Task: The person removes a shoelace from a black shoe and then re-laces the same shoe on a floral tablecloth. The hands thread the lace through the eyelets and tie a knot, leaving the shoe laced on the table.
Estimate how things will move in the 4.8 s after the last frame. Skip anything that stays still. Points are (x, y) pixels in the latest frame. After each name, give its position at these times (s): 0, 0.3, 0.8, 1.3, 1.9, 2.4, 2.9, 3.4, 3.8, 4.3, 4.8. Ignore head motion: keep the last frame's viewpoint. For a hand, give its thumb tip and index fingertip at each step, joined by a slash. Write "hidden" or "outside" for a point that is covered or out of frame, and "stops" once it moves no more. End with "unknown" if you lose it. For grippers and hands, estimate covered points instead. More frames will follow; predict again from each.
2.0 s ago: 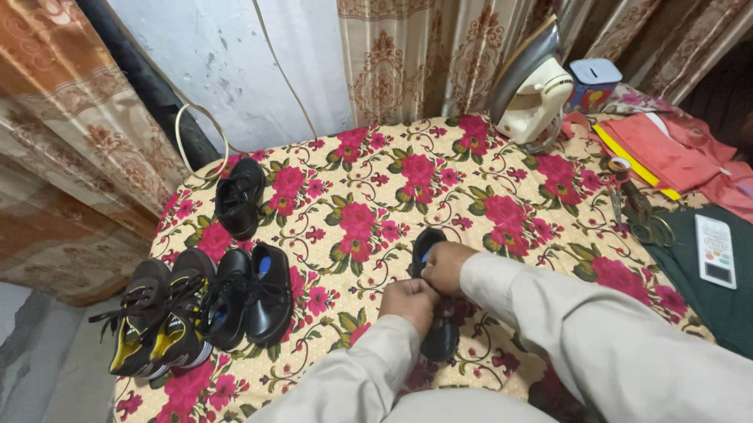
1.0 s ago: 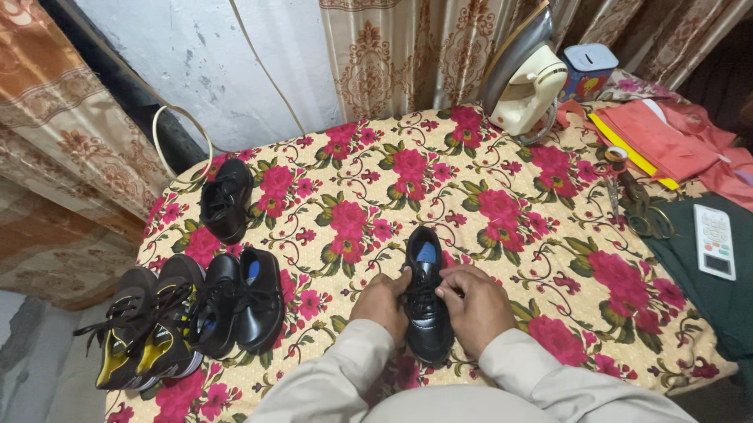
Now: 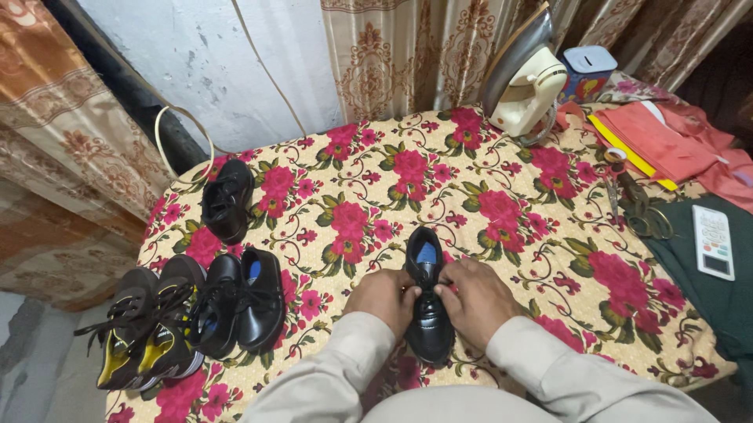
black leather shoe with blue insole: (427, 296) (425, 297) (428, 299) (431, 299) (433, 302) (427, 288) (435, 280) (423, 282) (428, 284) (424, 291) (420, 279)
black shoelace: (427, 289) (425, 289) (429, 290) (431, 291) (434, 287) (429, 278) (436, 263) (424, 263) (426, 275) (423, 273) (422, 267)
left hand: (417, 289)/(413, 285) (402, 286)/(398, 293) (405, 289)/(400, 291) (413, 293)/(408, 296) (427, 272)/(428, 269) (409, 239)/(413, 227) (424, 272)/(435, 251) (429, 268)/(426, 247) (424, 267)/(427, 257) (434, 281)/(420, 274) (417, 265)/(415, 257)
right hand: (443, 289)/(447, 283) (447, 284)/(454, 283) (448, 289)/(457, 292) (444, 292)/(442, 296) (442, 278)/(439, 287) (437, 270)/(439, 278) (441, 262)/(443, 267) (430, 263)/(434, 262) (432, 267)/(438, 267) (433, 267)/(436, 267) (431, 262)/(432, 265)

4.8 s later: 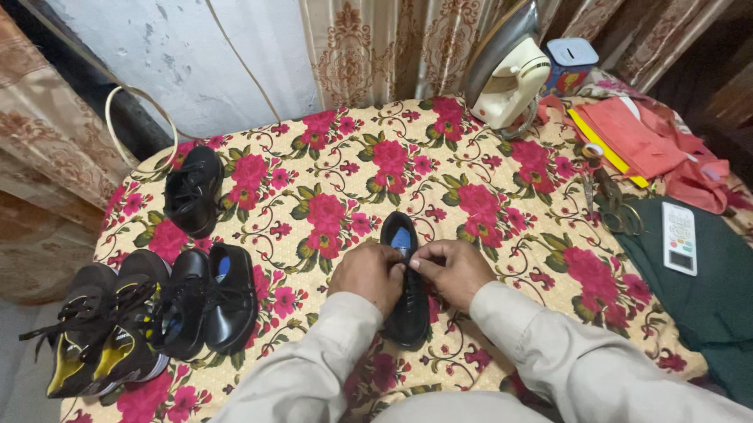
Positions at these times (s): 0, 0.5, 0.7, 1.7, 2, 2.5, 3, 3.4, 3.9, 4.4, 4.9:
left hand: (401, 268)/(399, 260) (395, 260)/(388, 282) (398, 258)/(382, 278) (344, 273)/(340, 283) (342, 279)/(340, 288) (360, 266)/(359, 254) (394, 275)/(388, 260) (395, 278)/(386, 262) (389, 278)/(386, 260) (392, 268)/(390, 265) (393, 268)/(383, 272)
right hand: (415, 264)/(415, 267) (413, 264)/(413, 266) (415, 263)/(419, 262) (440, 260)/(447, 258) (440, 261)/(446, 260) (440, 271)/(434, 244) (421, 264)/(419, 246) (425, 259)/(421, 252) (427, 264)/(421, 252) (425, 270)/(426, 265) (421, 260)/(431, 269)

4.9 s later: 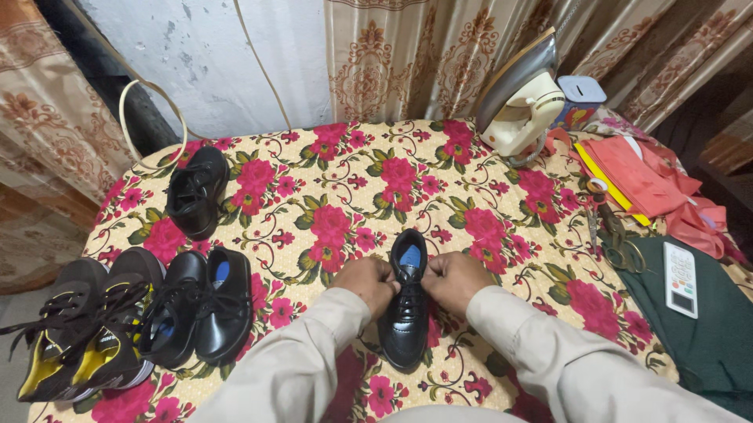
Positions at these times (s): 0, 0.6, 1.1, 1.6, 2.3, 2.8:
left hand: (397, 286)/(386, 290) (391, 295)/(380, 298) (405, 306)/(412, 303) (416, 246)/(422, 243) (403, 277)/(413, 271) (403, 289)/(419, 276)
right hand: (426, 280)/(435, 290) (430, 289)/(429, 292) (422, 295)/(418, 294) (408, 293)/(407, 297) (419, 289)/(416, 292) (417, 291)/(415, 295)

